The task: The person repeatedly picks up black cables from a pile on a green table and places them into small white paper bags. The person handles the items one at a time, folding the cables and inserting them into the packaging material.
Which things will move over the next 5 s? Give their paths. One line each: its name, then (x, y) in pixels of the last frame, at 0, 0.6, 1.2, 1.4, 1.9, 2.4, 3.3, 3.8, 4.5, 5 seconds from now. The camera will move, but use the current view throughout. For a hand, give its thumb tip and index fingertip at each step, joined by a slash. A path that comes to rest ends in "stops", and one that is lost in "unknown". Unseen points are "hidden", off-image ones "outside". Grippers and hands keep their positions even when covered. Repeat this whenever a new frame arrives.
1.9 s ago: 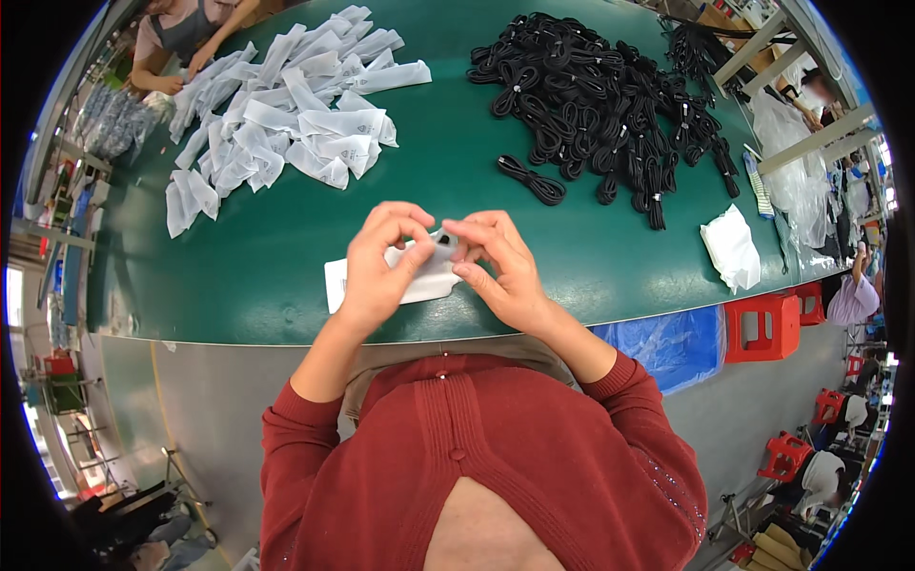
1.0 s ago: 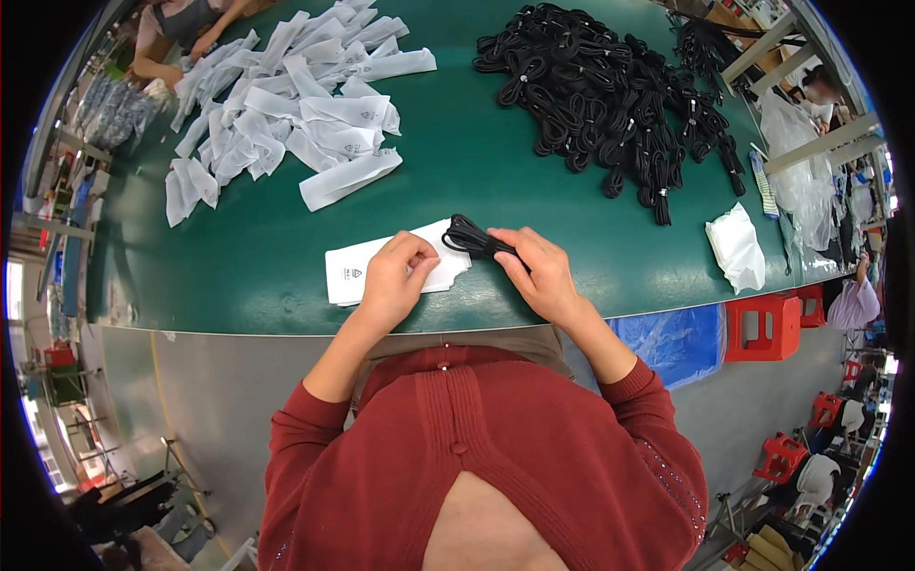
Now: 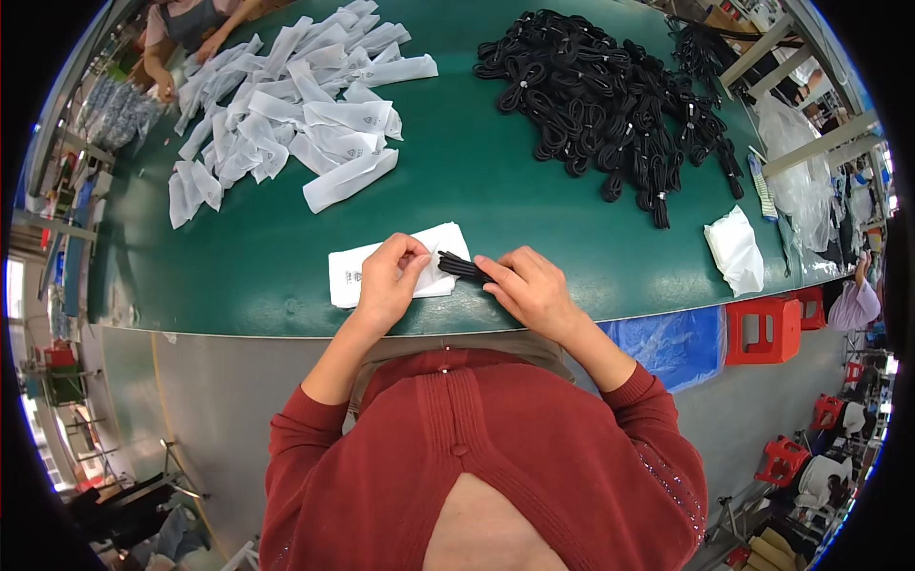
coiled black cable: hidden hidden hidden hidden hidden hidden hidden hidden (489, 260) (463, 258)
pile of black cables: (598, 100) (598, 100) (598, 100) (598, 100) (598, 100) (597, 104) (554, 109) (547, 104) stops
left hand: (425, 259)/(421, 256) (433, 264)/(429, 260) (268, 104)/(259, 92) (389, 164)/(382, 129) (405, 289)/(417, 212) (410, 313)/(412, 244) (432, 293)/(440, 226) (440, 261)/(437, 246) (433, 251)/(429, 248) (433, 253)/(431, 249)
right hand: (490, 286)/(482, 259) (472, 271)/(463, 255) (597, 189)/(599, 180) (683, 159)/(693, 159) (722, 136)/(736, 148) (685, 112)/(690, 114) (596, 109)/(627, 112) (549, 242)/(568, 229) (505, 262)/(507, 251) (480, 271)/(466, 246)

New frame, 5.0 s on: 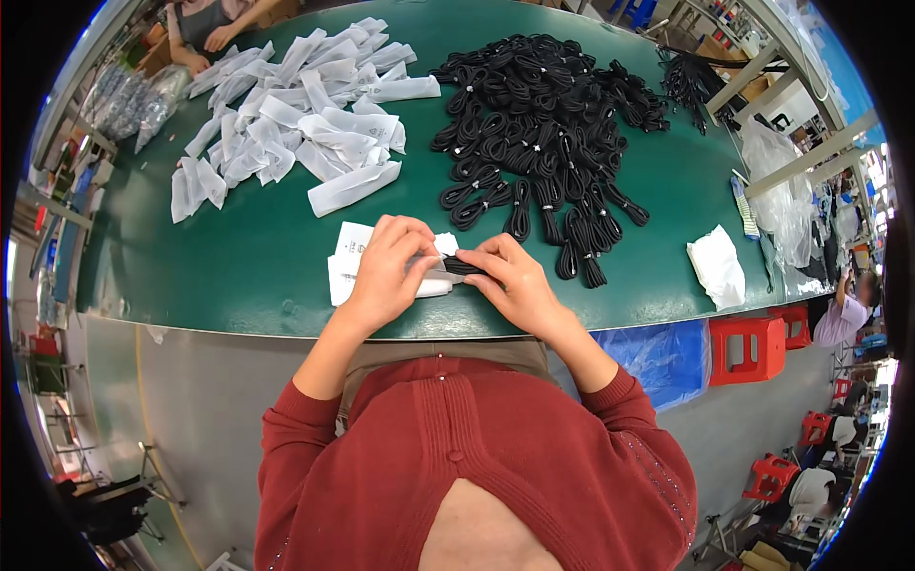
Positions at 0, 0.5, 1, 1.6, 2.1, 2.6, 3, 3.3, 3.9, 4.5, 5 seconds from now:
coiled black cable: (457, 266) (405, 211) hidden hidden hidden hidden hidden hidden hidden hidden hidden
small white bag: (397, 260) (395, 203) (303, 166) (303, 166) (303, 166) hidden hidden hidden hidden hidden hidden
coiled black cable: (519, 210) (521, 213) (523, 216) (476, 272) (464, 284) hidden hidden hidden hidden hidden hidden
small white bag: hidden (397, 269) (397, 269) (392, 270) (398, 265) (355, 154) (341, 172) stops
coiled black cable: (482, 204) (482, 204) (482, 204) (482, 204) (482, 204) (476, 205) (484, 224) (487, 246) (471, 257) (470, 263) (471, 282)
small white bag: hidden hidden hidden hidden hidden (395, 270) (395, 270) (392, 270) (390, 268) (388, 268) (404, 246)
left hand: (430, 259)/(428, 255) (352, 166)/(361, 165) (435, 277)/(433, 260) (427, 271)/(421, 266) (434, 269)/(429, 262) (310, 145)/(317, 135) (446, 279)/(440, 265) (430, 271)/(425, 268) (419, 267)/(415, 262) (420, 267)/(415, 266) (430, 277)/(429, 271)
right hand: (474, 279)/(462, 253) (470, 235)/(482, 200) (526, 229)/(529, 221) (501, 280)/(487, 268) (476, 288)/(474, 271) (492, 211)/(489, 195) (497, 240)/(504, 230) (506, 254)/(500, 252) (493, 265)/(486, 252) (480, 285)/(480, 257) (481, 278)/(472, 273)

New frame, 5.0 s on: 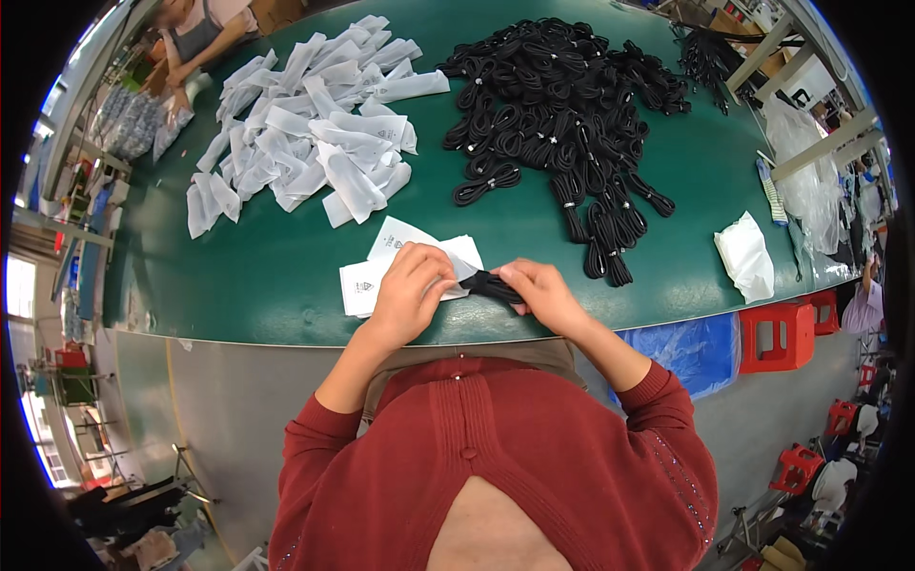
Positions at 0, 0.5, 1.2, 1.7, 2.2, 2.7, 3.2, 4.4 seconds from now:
coiled black cable: (489, 285) (449, 248) hidden hidden hidden hidden hidden hidden
coiled black cable: (488, 184) (488, 184) (495, 218) (489, 268) (492, 293) (412, 202) hidden hidden
small white bag: hidden hidden (412, 277) (412, 278) (420, 272) (407, 199) (353, 162) hidden
coiled black cable: hidden hidden hidden (569, 210) (569, 210) (565, 209) (563, 209) (486, 265)
left hand: (447, 283)/(445, 277) (437, 240)/(432, 233) (446, 280)/(441, 267) (437, 269)/(433, 267) (449, 281)/(447, 278) (367, 178)/(378, 176) (326, 131)/(334, 129) (448, 280)/(441, 274)
right hand: (500, 280)/(491, 274) (468, 259)/(461, 231) (501, 226)/(503, 212) (498, 285)/(492, 252) (486, 278)/(478, 279) (516, 230)/(522, 206) (555, 226)/(565, 195) (503, 283)/(490, 252)

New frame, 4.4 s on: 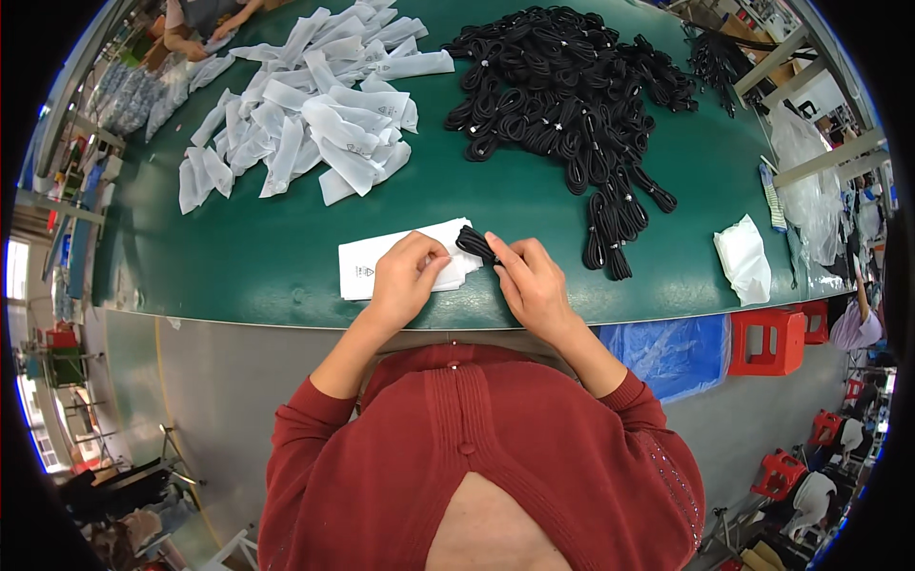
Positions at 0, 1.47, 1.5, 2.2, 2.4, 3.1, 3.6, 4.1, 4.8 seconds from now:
coiled black cable: (486, 250) (471, 263) (468, 255) hidden hidden hidden hidden hidden hidden
small white bag: (409, 258) (431, 275) (428, 278) (304, 209) stops
coiled black cable: hidden hidden hidden (583, 229) (539, 240) (508, 243) (476, 272) (469, 254) hidden
small white bag: hidden hidden hidden (414, 258) (414, 258) (411, 256) (405, 259) (425, 256) (315, 174)
coiled black cable: hidden hidden hidden hidden (563, 240) (532, 232) (532, 232) (532, 232) (529, 240)
left hand: (446, 263)/(439, 256) (441, 246)/(435, 242) (440, 244)/(435, 240) (408, 226)/(400, 205) (449, 275)/(446, 254) (438, 252)/(432, 249) (443, 257)/(438, 254) (440, 243)/(435, 239) (454, 271)/(453, 256)
right hand: (502, 269)/(491, 236) (467, 272)/(474, 246) (467, 269)/(477, 241) (580, 245)/(601, 214) (549, 246)/(567, 210) (512, 264)/(511, 223) (501, 280)/(477, 258) (474, 270)/(468, 236) (526, 258)/(535, 232)

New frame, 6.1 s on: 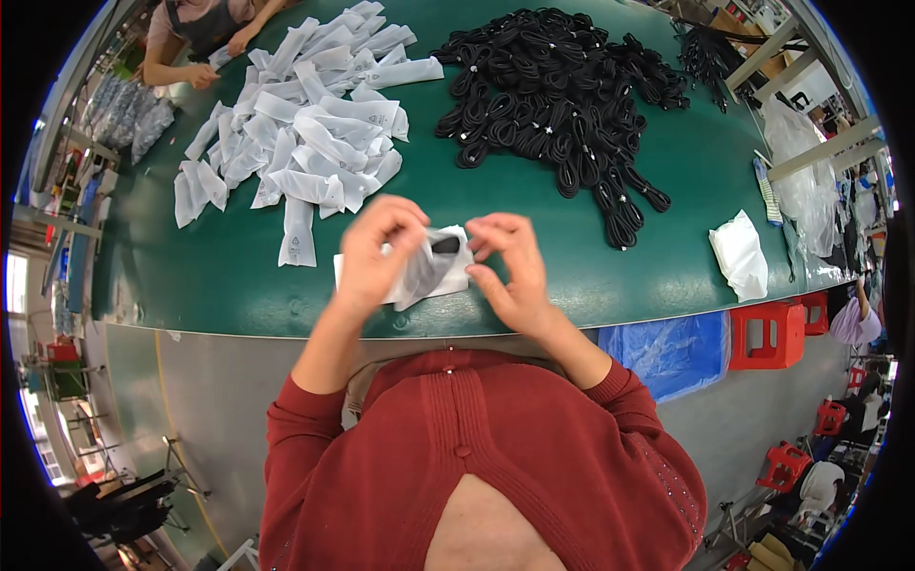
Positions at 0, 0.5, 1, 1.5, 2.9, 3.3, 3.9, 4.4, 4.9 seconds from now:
coiled black cable: hidden (601, 218) (507, 248) (486, 264) (462, 265) (449, 241) hidden hidden hidden
small white bag: hidden (404, 266) (402, 268) (399, 268) (422, 270) (446, 244) (340, 147) stops
coiled black cable: hidden hidden (607, 210) (607, 210) (607, 210) (607, 210) (605, 209) (491, 262) (480, 284)
small white bag: hidden hidden hidden hidden hidden hidden (402, 266) (401, 267) (405, 247)
left hand: (421, 235)/(416, 233) (349, 168)/(340, 148) (446, 272)/(439, 263) (430, 266)/(425, 263) (438, 252)/(429, 249) (436, 209)/(446, 215) (439, 275)/(435, 254) (431, 263)/(429, 261) (446, 279)/(442, 275)
right hand: (467, 266)/(468, 232) (602, 229)/(618, 214) (497, 271)/(504, 247) (490, 280)/(492, 252) (467, 276)/(473, 242) (449, 256)/(457, 231) (598, 229)/(615, 207) (499, 275)/(500, 252) (482, 288)/(474, 267)

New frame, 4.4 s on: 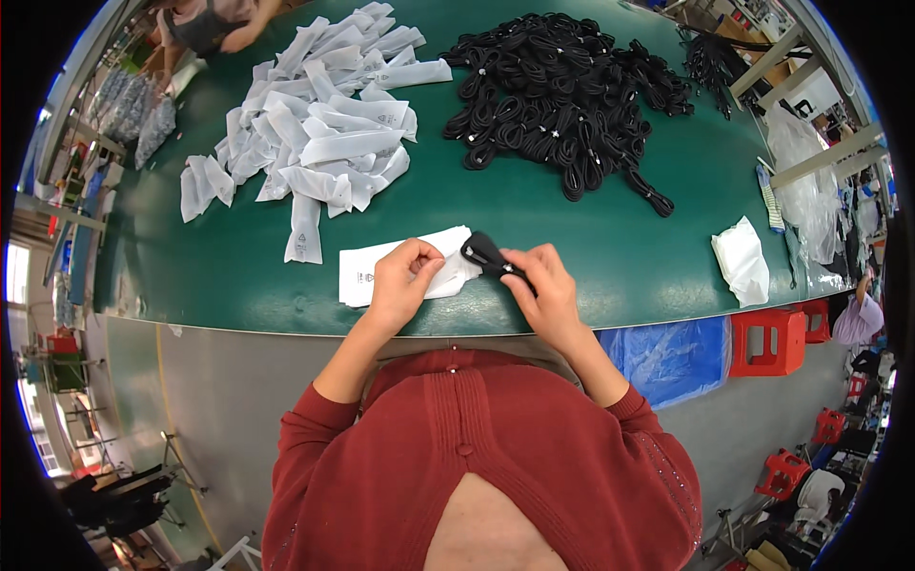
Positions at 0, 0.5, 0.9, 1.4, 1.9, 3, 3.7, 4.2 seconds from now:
coiled black cable: (497, 263) (485, 284) (455, 259) (456, 198) (368, 186) hidden hidden hidden
small white bag: (407, 266) (412, 246) (429, 270) (440, 232) (381, 210) (324, 166) (288, 87) hidden
pile of white bagged cables: (325, 111) (325, 111) (325, 111) (325, 111) (325, 111) (304, 129) (269, 77) (268, 76)
left hand: (438, 262)/(435, 260) (452, 278)/(449, 274) (441, 243)/(437, 240) (444, 172)/(456, 173) (360, 151)/(372, 151) (344, 215)/(297, 169) (285, 111)/(252, 106) (295, 129)/(262, 111)
right hand: (505, 276)/(507, 253) (488, 288)/(480, 267) (469, 277)/(464, 249) (471, 216)/(469, 179) (381, 167)/(377, 159) (370, 201)/(364, 128) (308, 102)/(311, 51) (361, 89)/(378, 56)

